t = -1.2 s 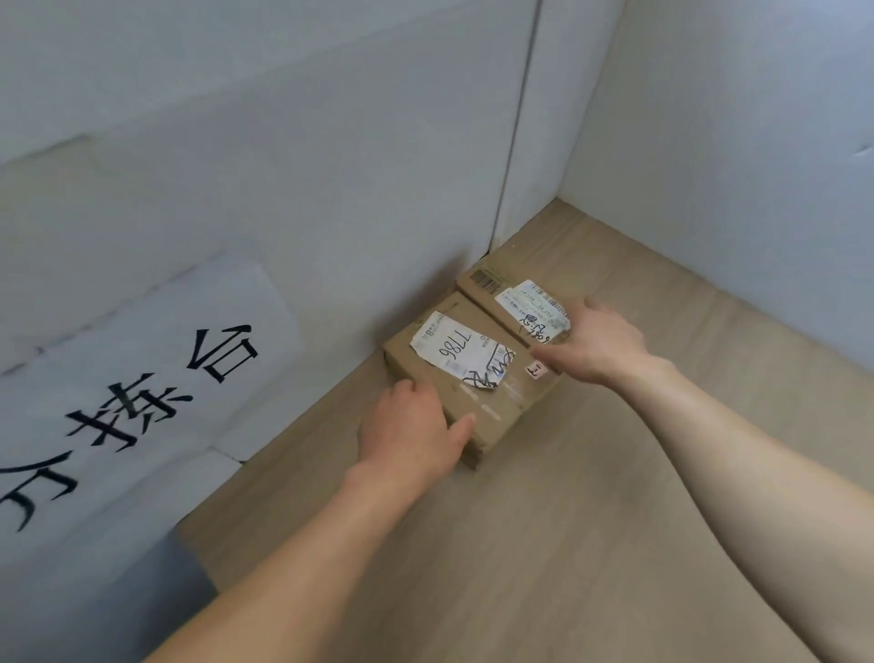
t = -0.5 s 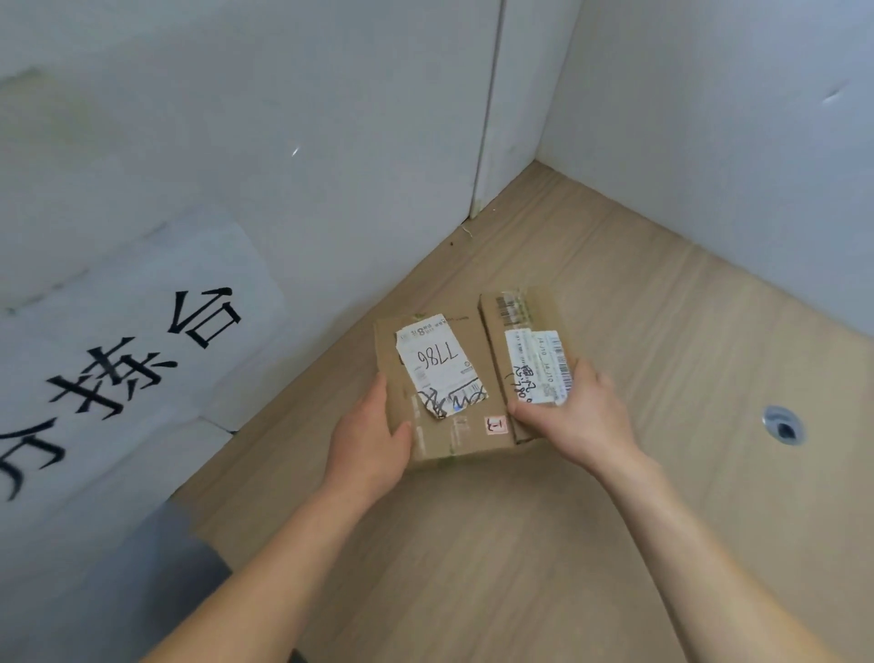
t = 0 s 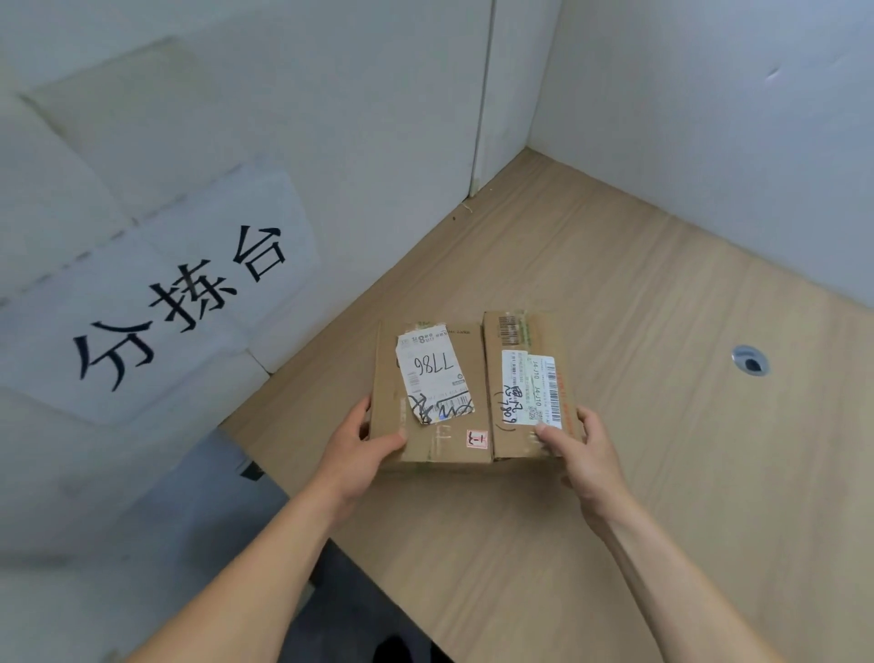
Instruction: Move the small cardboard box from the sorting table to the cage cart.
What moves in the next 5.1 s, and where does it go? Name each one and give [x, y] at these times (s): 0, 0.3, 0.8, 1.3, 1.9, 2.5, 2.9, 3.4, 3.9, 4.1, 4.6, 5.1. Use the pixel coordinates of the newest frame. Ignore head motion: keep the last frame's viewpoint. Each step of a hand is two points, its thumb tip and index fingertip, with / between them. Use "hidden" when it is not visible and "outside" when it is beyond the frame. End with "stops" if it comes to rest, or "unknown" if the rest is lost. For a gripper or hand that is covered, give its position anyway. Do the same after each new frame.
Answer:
wide cardboard box with label marked 7786: [433, 391] [437, 394] [424, 321] [362, 278] [564, 257] [518, 275] [309, 290] [72, 540] hidden hidden hidden hidden
narrow taped cardboard box with barcode label: [530, 383] [546, 391] [602, 302] [698, 240] outside outside [803, 170] [602, 224] [246, 606] hidden hidden hidden
left hand: [405, 432]/[388, 391] [412, 448]/[377, 390] [367, 415]/[345, 335] [300, 420]/[258, 322] [502, 405]/[444, 324] [440, 469]/[365, 341] [236, 570]/[151, 388] outside unknown
right hand: [533, 429]/[555, 407] [560, 441]/[571, 417] [622, 395]/[629, 360] [724, 353]/[762, 322] outside outside [839, 331]/outside [673, 362]/[707, 328] outside/[477, 616] outside unknown

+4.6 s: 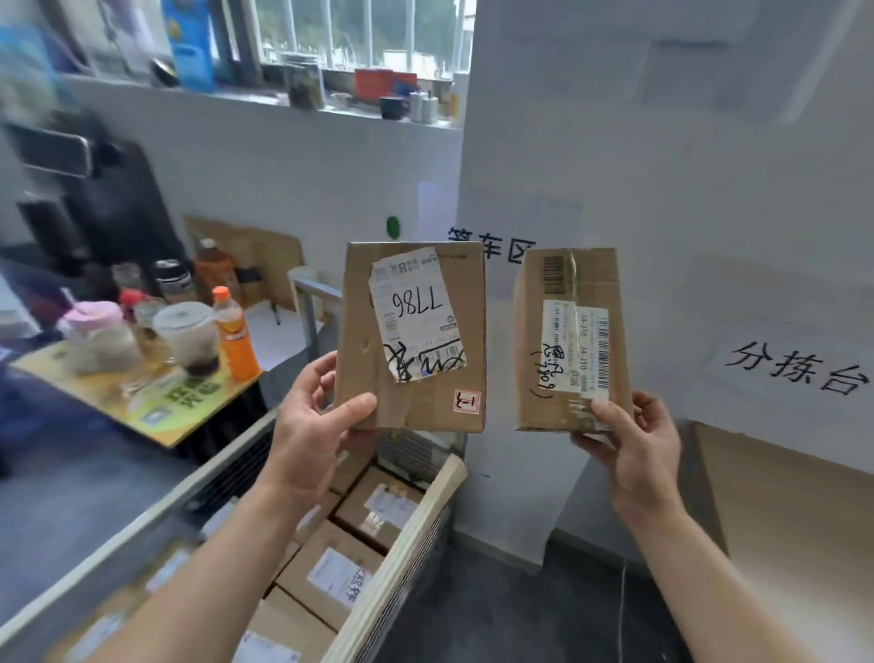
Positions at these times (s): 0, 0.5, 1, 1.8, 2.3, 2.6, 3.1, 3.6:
wide cardboard box with label marked 7786: [412, 335] [240, 381] [238, 448] [300, 545] [311, 549] [311, 550] [318, 556] [317, 566]
narrow taped cardboard box with barcode label: [574, 339] [391, 331] [327, 382] [350, 482] [358, 493] [357, 496] [360, 506] [359, 514]
left hand: [374, 402]/[351, 357] [208, 451]/[185, 417] [244, 498]/[199, 494] [305, 584]/[268, 590] [316, 581]/[282, 590] [316, 582]/[281, 591] [309, 608]/[282, 598] [310, 615]/[288, 604]
right hand: [586, 398]/[609, 391] [417, 375]/[429, 357] [359, 401]/[361, 387] [374, 484]/[375, 476] [381, 494]/[380, 487] [381, 498]/[380, 492] [383, 506]/[375, 497] [383, 510]/[374, 505]

